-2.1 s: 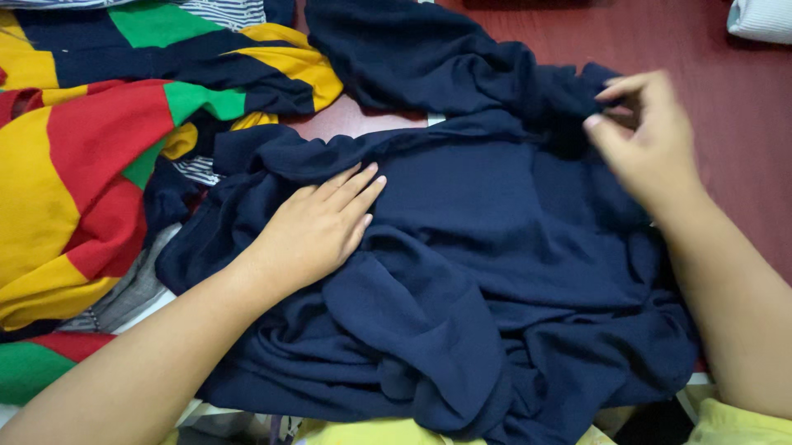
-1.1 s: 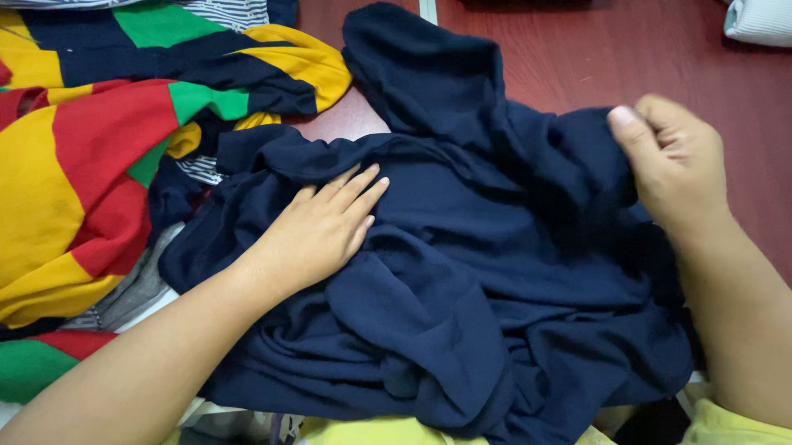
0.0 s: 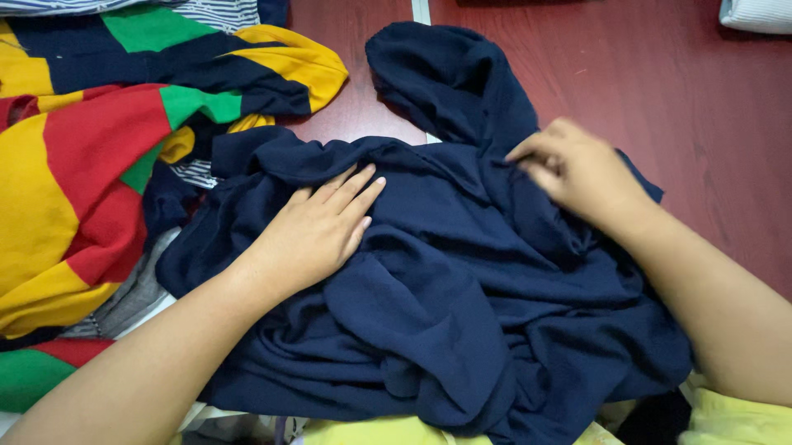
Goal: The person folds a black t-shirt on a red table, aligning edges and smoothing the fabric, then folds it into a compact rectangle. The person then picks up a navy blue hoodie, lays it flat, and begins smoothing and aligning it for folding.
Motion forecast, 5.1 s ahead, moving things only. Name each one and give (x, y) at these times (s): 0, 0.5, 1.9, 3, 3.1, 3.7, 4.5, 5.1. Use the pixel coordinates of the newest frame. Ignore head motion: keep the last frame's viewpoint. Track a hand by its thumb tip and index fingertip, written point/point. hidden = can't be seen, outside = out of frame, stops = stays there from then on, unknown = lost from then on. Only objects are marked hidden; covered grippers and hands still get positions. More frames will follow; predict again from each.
navy blue hoodie: (443, 247) (444, 247) (443, 250) (442, 245) (441, 242) (441, 239) (440, 233) (442, 230)
left hand: (366, 227)/(378, 181) (367, 227)/(379, 180) (366, 227)/(379, 181) (366, 227)/(380, 185) (350, 216)/(368, 176) (308, 175)/(304, 129) (280, 162)/(259, 101) (342, 191)/(345, 151)
right hand: (528, 175)/(518, 161) (617, 125)/(620, 118) (578, 240)/(591, 143) (543, 170)/(537, 133) (560, 143)/(565, 104) (524, 230)/(523, 154) (533, 220)/(537, 142) (532, 218)/(538, 142)

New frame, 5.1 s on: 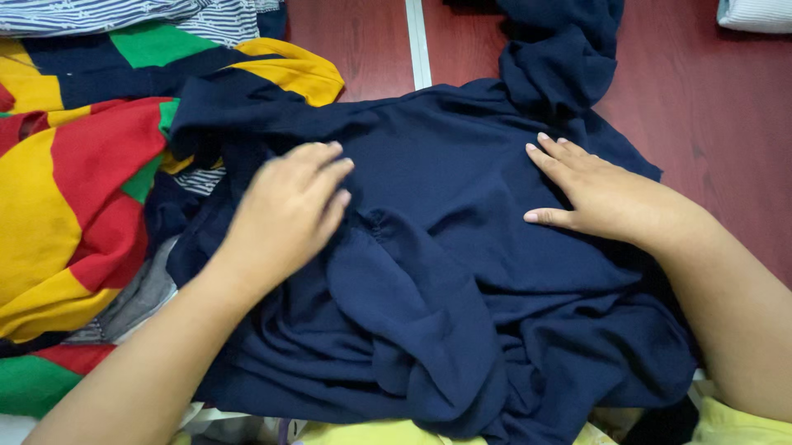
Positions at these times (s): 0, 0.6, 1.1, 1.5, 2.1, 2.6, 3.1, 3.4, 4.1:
navy blue hoodie: (439, 235) (437, 232) (436, 223) (437, 216) (442, 196) (439, 194) (434, 198) stops
left hand: (340, 198)/(342, 159) (341, 192)/(341, 142) (347, 170)/(343, 115) (346, 160)/(345, 106) (354, 125)/(355, 76) (357, 120)/(364, 75) (380, 283)/(401, 230) (370, 288)/(395, 258) (376, 258)/(383, 192)
right hand: (528, 222)/(531, 147) (533, 229)/(531, 147) (502, 181)/(513, 119) (504, 157)/(512, 100) (513, 128)/(520, 74) (513, 151)/(519, 94) (490, 254)/(490, 179) (497, 240)/(493, 176) (482, 297)/(471, 207)

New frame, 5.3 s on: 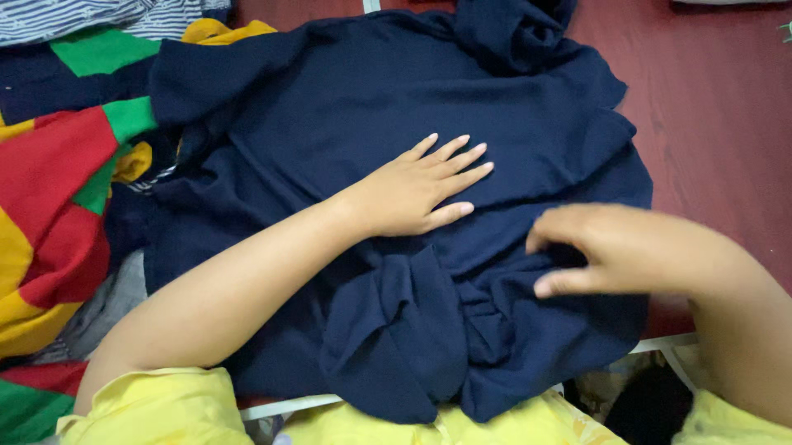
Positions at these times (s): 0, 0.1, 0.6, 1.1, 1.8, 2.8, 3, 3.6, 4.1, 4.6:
navy blue hoodie: (398, 185) (399, 184) (407, 188) (410, 189) (407, 183) (414, 192) (415, 193) (398, 192) (385, 185) (385, 188)
left hand: (469, 213)/(491, 165) (470, 212)/(490, 164) (470, 205)/(493, 157) (476, 223)/(506, 182) (484, 249)/(516, 202) (485, 254)/(512, 185) (487, 254)/(511, 183) (360, 276)/(359, 200) (299, 275)/(247, 206) (285, 273)/(246, 219)
right hand: (541, 292)/(531, 251) (554, 309)/(546, 262) (623, 341)/(619, 321) (674, 239)/(717, 213) (601, 242)/(621, 185) (553, 223)/(557, 162) (570, 222)/(587, 159) (547, 258)/(547, 196) (460, 187)/(451, 136) (479, 176)/(473, 125)

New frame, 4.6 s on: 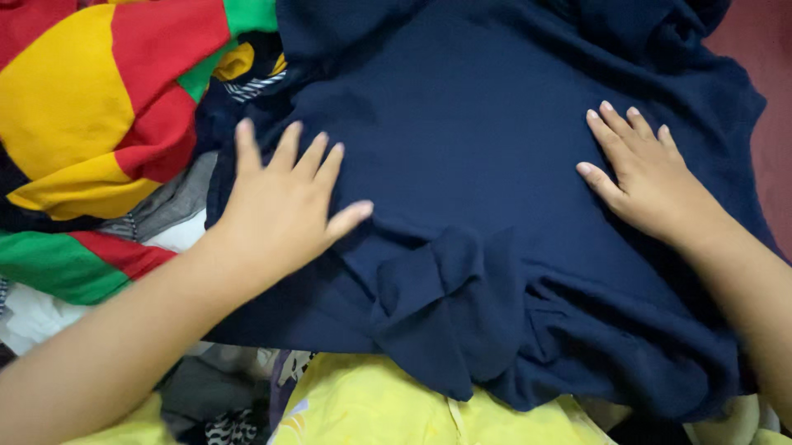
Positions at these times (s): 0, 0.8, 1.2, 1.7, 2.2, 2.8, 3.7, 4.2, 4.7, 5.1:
navy blue hoodie: (483, 155) (494, 155) (493, 166) (504, 182) (514, 187) (528, 199) (523, 190) (548, 183) (539, 157) (539, 149)
left hand: (359, 211)/(336, 145) (420, 99)/(438, 39) (416, 144)/(439, 100) (426, 246)/(483, 204) (412, 316)/(397, 299) (393, 246)/(385, 227) (601, 229)/(672, 221) (679, 100)/(686, 86) (643, 23)/(650, 16) (682, 173)/(702, 151)
right hand: (581, 171)/(593, 114) (567, 155)/(583, 98) (551, 212)/(557, 147) (556, 276)/(557, 214) (525, 341)/(533, 330) outside (784, 410)/(771, 361) (773, 375)/outside outside (789, 326)/outside

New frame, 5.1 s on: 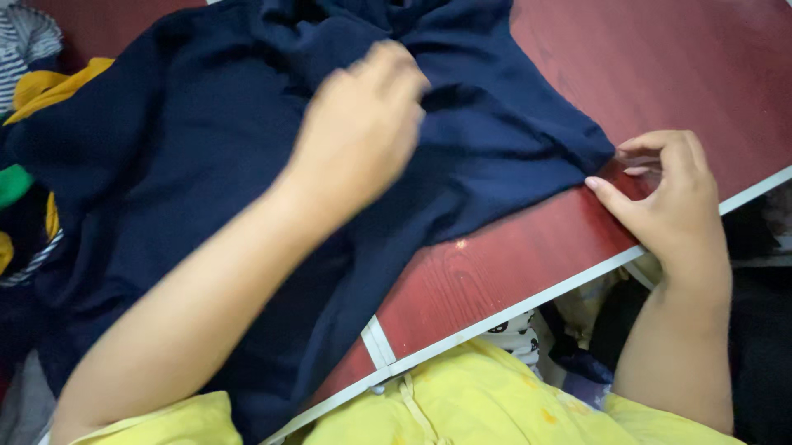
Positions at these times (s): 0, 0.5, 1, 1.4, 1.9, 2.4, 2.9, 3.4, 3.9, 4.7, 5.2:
navy blue hoodie: (303, 167) (312, 171) (310, 169) (273, 187) (230, 179) (206, 190) (173, 189) (175, 198) (158, 210) (213, 170) (252, 190)
left hand: (415, 123)/(410, 100) (475, 256)/(481, 186) (438, 293)/(468, 206) (318, 343)/(316, 279) outside/(176, 431) outside outside outside outside (72, 419)/outside outside
right hand: (589, 184)/(629, 147) (627, 176)/(634, 165) (611, 186)/(634, 164) (491, 195)/(477, 155) (358, 267)/(350, 249) (386, 262)/(379, 239) (387, 217)/(391, 194) (376, 252)/(374, 229) (374, 219)/(376, 201) (377, 228)/(368, 178) (563, 218)/(565, 214)

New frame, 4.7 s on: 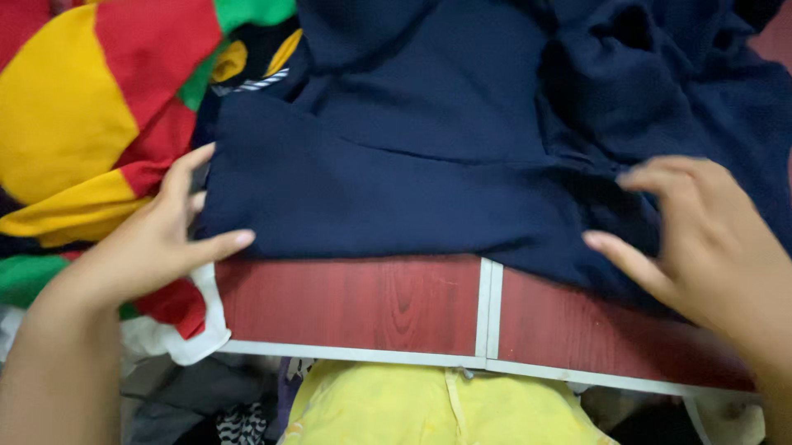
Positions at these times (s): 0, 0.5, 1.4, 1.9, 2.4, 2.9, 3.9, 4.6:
navy blue hoodie: (507, 99) (500, 133) (489, 129) (491, 129) (501, 144) (539, 152) (531, 152) (540, 155)
left hand: (248, 236)/(214, 146) (194, 196)/(150, 148) (215, 242)/(184, 199) (228, 232)/(177, 187) (404, 300)/(416, 245) (428, 298)/(450, 238) (552, 334)/(613, 316) (549, 323)/(610, 308)
right hand: (605, 241)/(645, 192) (739, 333)/(746, 332) (495, 203)/(516, 191) (499, 204)/(507, 179) (467, 321)/(443, 255) (604, 329)/(612, 262) outside outside

